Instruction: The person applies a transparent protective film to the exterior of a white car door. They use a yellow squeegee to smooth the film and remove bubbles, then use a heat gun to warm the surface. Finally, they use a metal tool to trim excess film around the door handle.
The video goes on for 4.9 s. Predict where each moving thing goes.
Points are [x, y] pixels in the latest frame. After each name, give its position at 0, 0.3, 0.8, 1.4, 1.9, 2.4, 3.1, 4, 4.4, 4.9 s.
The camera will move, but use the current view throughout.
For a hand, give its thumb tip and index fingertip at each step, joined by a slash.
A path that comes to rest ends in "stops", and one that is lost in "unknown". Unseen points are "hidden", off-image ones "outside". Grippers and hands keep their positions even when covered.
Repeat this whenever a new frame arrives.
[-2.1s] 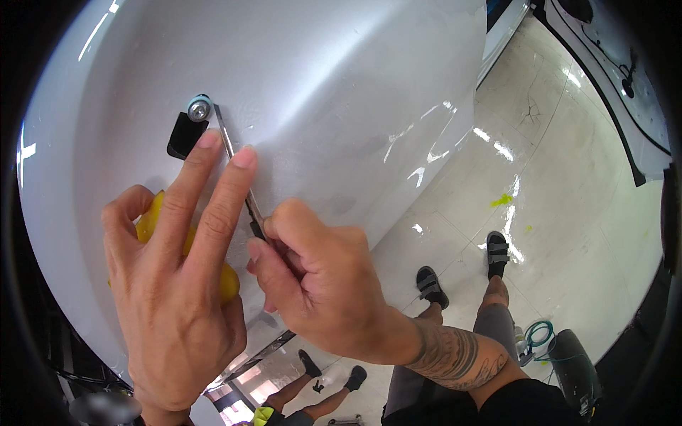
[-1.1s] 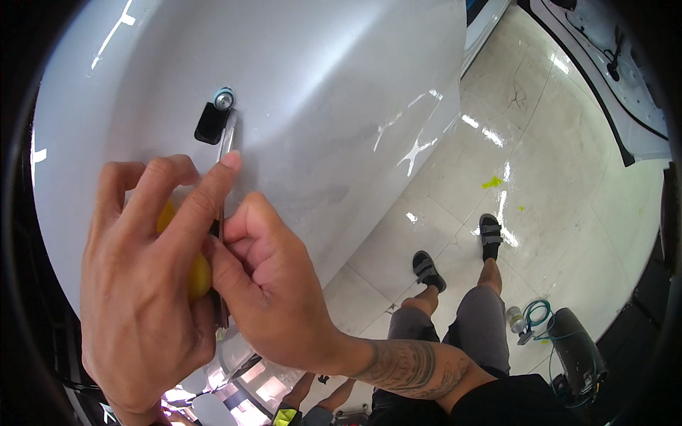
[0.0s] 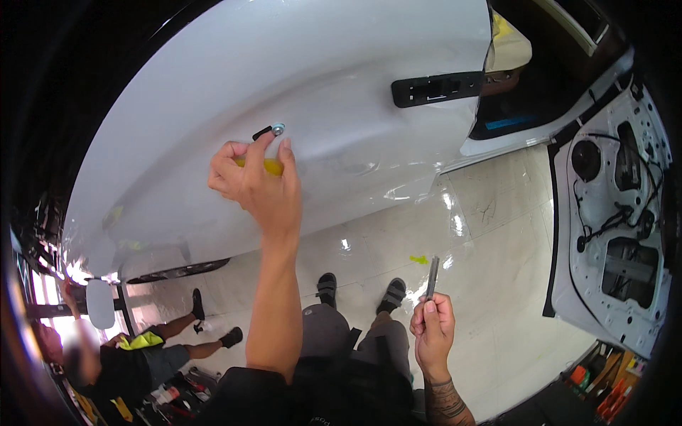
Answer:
yellow squeegee: [261, 167] [264, 169] [260, 174] [263, 183] [261, 177] [258, 177] [253, 173] [240, 181] [243, 170] [248, 171]
metal snap-off utility knife: [432, 283] [453, 278] [461, 272] [472, 276] [470, 276] [460, 274] [434, 280] [310, 184] [302, 173] [301, 173]
left hand: [285, 145]/[274, 136] [283, 144]/[278, 147] [274, 150]/[273, 152] [272, 158]/[265, 154] [282, 146]/[268, 145] [275, 151]/[272, 149] [272, 148]/[266, 147] [259, 157]/[256, 153] [261, 147]/[258, 144] [262, 147]/[256, 147]
right hand: [429, 303]/[421, 299] [451, 297]/[443, 296] [460, 290]/[453, 290] [470, 292]/[464, 293] [469, 293]/[462, 294] [460, 290]/[453, 292] [434, 292]/[428, 292] [320, 201]/[317, 194] [308, 184]/[315, 186] [307, 185]/[313, 187]

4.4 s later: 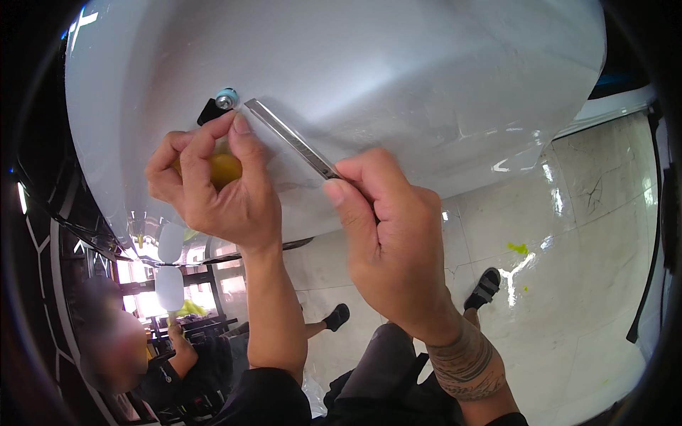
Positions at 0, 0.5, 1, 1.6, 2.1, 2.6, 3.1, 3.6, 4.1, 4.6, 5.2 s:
yellow squeegee: [216, 168] [225, 170] [226, 169] [231, 168] [230, 173] [229, 166] [227, 173] [224, 174] [225, 173] [225, 175] [214, 189]
metal snap-off utility knife: [314, 160] [313, 162] [318, 165] [319, 172] [316, 178] [311, 167] [307, 174] [301, 176] [302, 176] [303, 177] [315, 187]
left hand: [245, 122]/[235, 119] [243, 122]/[234, 125] [244, 125]/[237, 124] [250, 123]/[243, 127] [248, 127]/[240, 128] [244, 119]/[239, 122] [237, 124]/[229, 128] [233, 126]/[226, 129] [237, 127]/[229, 130] [233, 128]/[226, 128] [224, 141]/[214, 131]
right hand: [331, 183]/[348, 185] [329, 185]/[344, 187] [330, 190]/[336, 191] [330, 190]/[336, 192] [326, 197]/[331, 200] [325, 190]/[331, 189] [319, 198]/[328, 199] [313, 200]/[322, 198] [311, 201]/[320, 199] [314, 202]/[323, 200] [327, 214]/[335, 213]

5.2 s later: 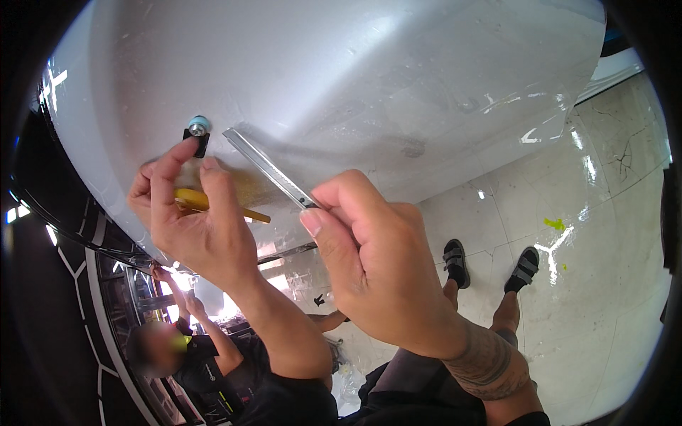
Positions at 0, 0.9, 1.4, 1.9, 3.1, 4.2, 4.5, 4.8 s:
yellow squeegee: [208, 202] [157, 184] [168, 177] [170, 182] [206, 212] [152, 270] [159, 271] [159, 277]
metal snap-off utility knife: [290, 189] [316, 203] [329, 203] [328, 205] [332, 142] [228, 145] [217, 132] [223, 160]
left hand: [209, 157]/[199, 150] [178, 155]/[173, 151] [191, 154]/[187, 147] [199, 153]/[193, 146] [223, 186]/[206, 154] [164, 260]/[145, 226] [172, 264]/[153, 232] [169, 266]/[153, 235]
right hand: [306, 213]/[315, 211] [329, 232]/[349, 226] [342, 231]/[355, 228] [342, 233]/[352, 227] [382, 190]/[363, 162] [205, 165]/[208, 134] [204, 156]/[206, 134] [220, 149]/[202, 126]

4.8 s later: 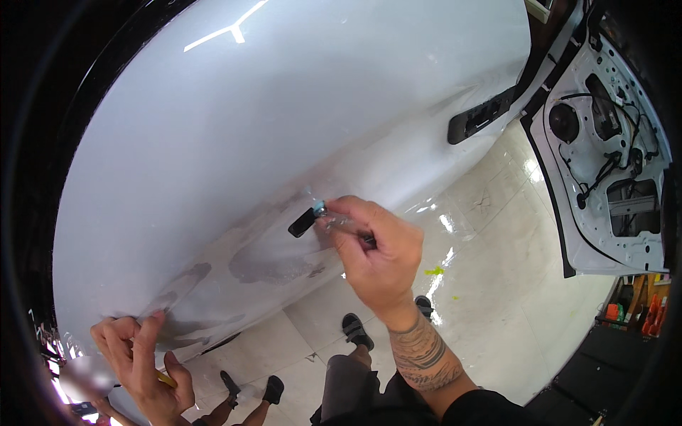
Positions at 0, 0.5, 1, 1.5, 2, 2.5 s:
yellow squeegee: [165, 379] [168, 385] [245, 385] [283, 380] [368, 372] [436, 292]
metal snap-off utility knife: [350, 227] [365, 237] [368, 202] [389, 292] hidden hidden
left hand: [171, 363]/[149, 322] [174, 362]/[162, 326] [244, 396]/[258, 379] [290, 384]/[300, 369] [391, 354]/[380, 341] [436, 301]/[416, 264]
right hand: [328, 220]/[332, 199] [341, 215]/[328, 202] [326, 215]/[331, 208] [371, 309]/[362, 291] outside [426, 299]/[425, 269]

